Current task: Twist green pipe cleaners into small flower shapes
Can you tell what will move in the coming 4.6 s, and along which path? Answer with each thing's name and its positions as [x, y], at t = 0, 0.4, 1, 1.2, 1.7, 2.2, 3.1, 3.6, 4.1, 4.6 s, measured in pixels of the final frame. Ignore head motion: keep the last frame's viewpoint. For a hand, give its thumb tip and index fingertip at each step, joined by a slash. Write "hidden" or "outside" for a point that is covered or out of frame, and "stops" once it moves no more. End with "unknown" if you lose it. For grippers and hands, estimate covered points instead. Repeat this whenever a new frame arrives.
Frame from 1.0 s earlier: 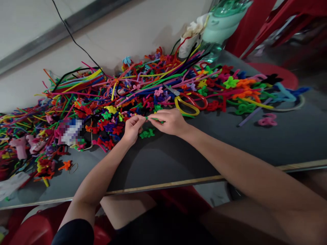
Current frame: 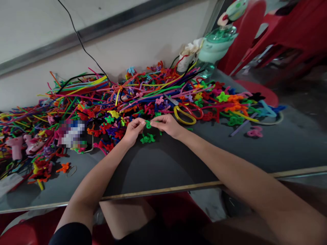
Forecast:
green pipe cleaner with petal loops: [148, 125] [147, 123] [154, 117] [151, 118] [148, 121] [150, 123] [148, 122] [145, 121] [144, 121] [148, 120]
left hand: [147, 122]/[145, 126] [145, 121]/[145, 125] [139, 117]/[147, 119] [140, 117]/[146, 118] [147, 121]/[147, 124] [142, 120]/[147, 119] [146, 122]/[146, 123] [143, 120]/[143, 121] [142, 119]/[143, 119] [147, 120]/[147, 120]
right hand: [150, 124]/[148, 126] [148, 123]/[148, 125] [156, 116]/[155, 117] [153, 119]/[152, 120] [150, 123]/[151, 125] [153, 123]/[152, 127] [150, 126]/[148, 127] [151, 124]/[146, 122] [152, 123]/[150, 123] [155, 124]/[155, 124]

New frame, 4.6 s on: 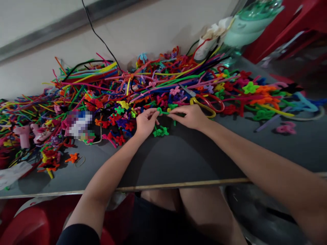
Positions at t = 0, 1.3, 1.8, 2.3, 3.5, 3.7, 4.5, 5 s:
green pipe cleaner with petal loops: [161, 112] [161, 112] [162, 110] [163, 112] [166, 121] [165, 120] [170, 119] [167, 118]
left hand: [160, 112]/[160, 111] [159, 109]/[158, 110] [160, 111]/[159, 111] [162, 113]/[160, 113] [160, 118]/[166, 116] [160, 120]/[164, 117] [164, 122]/[161, 125] [166, 114]/[163, 119]
right hand: [169, 116]/[168, 116] [170, 111]/[167, 111] [172, 107]/[170, 106] [170, 106]/[166, 108] [166, 121]/[168, 124] [166, 121]/[167, 124] [167, 120]/[164, 121] [168, 117]/[166, 119]

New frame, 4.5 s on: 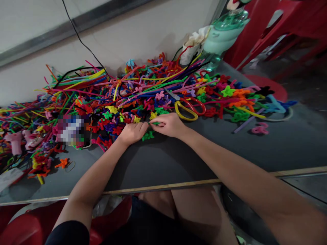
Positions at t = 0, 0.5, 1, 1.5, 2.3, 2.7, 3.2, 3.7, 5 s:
green pipe cleaner with petal loops: [153, 123] [150, 122] [150, 118] [151, 126] [148, 122] [148, 123] [148, 123] [148, 120] [145, 123]
left hand: [148, 126]/[146, 129] [148, 119]/[147, 123] [145, 119]/[147, 121] [143, 127]/[149, 125] [148, 120]/[147, 124] [147, 119]/[146, 123] [147, 119]/[146, 123] [145, 119]/[147, 121] [104, 119]/[108, 122]

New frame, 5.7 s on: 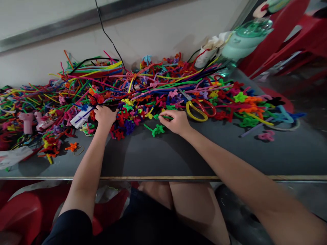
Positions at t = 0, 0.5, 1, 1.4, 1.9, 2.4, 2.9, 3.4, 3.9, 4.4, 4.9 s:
left hand: [117, 110]/[104, 109] [119, 110]/[106, 110] [100, 107]/[105, 108] [99, 109]/[104, 102] [163, 116]/[161, 113] [159, 115]/[160, 104] [158, 114]/[158, 114] [157, 112]/[157, 117] [157, 112]/[157, 117] [158, 112]/[157, 117] [113, 100]/[110, 101]

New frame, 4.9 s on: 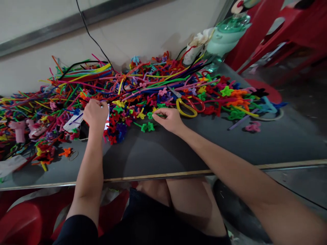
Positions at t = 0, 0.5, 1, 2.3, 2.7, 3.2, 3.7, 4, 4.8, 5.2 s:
left hand: [103, 104]/[101, 104] [111, 110]/[97, 112] [113, 111]/[96, 113] [127, 98]/[122, 94] [151, 114]/[151, 113] [152, 111]/[150, 117] [150, 110]/[149, 115] [151, 111]/[152, 110] [150, 110]/[148, 113] [157, 117]/[155, 118]
right hand: [153, 116]/[153, 118] [153, 116]/[153, 118] [153, 116]/[153, 119] [153, 115]/[154, 117] [154, 113]/[154, 115] [154, 113]/[153, 115] [153, 112]/[153, 114] [153, 112]/[153, 113] [162, 104]/[160, 102] [159, 106]/[157, 108]

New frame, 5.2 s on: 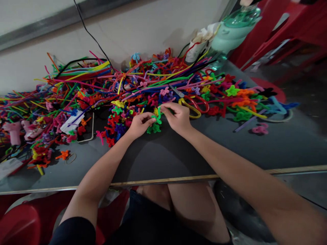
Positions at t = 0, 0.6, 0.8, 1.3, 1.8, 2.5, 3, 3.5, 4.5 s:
green pipe cleaner with petal loops: [158, 116] [154, 113] [153, 112] [154, 112] [148, 111] [157, 120] [152, 113] [153, 114] [154, 117]
left hand: [159, 119]/[155, 119] [153, 114]/[152, 117] [152, 113]/[151, 115] [151, 112]/[149, 111] [145, 109]/[145, 107] [159, 120]/[157, 122] [153, 114]/[151, 114] [151, 114]/[151, 117] [147, 118]/[153, 114]
right hand: [161, 107]/[158, 109] [158, 115]/[151, 114] [158, 116]/[151, 113] [159, 109]/[152, 107] [155, 113]/[157, 115] [156, 112]/[156, 114] [154, 114]/[151, 114] [153, 116]/[152, 116] [153, 117]/[155, 119]

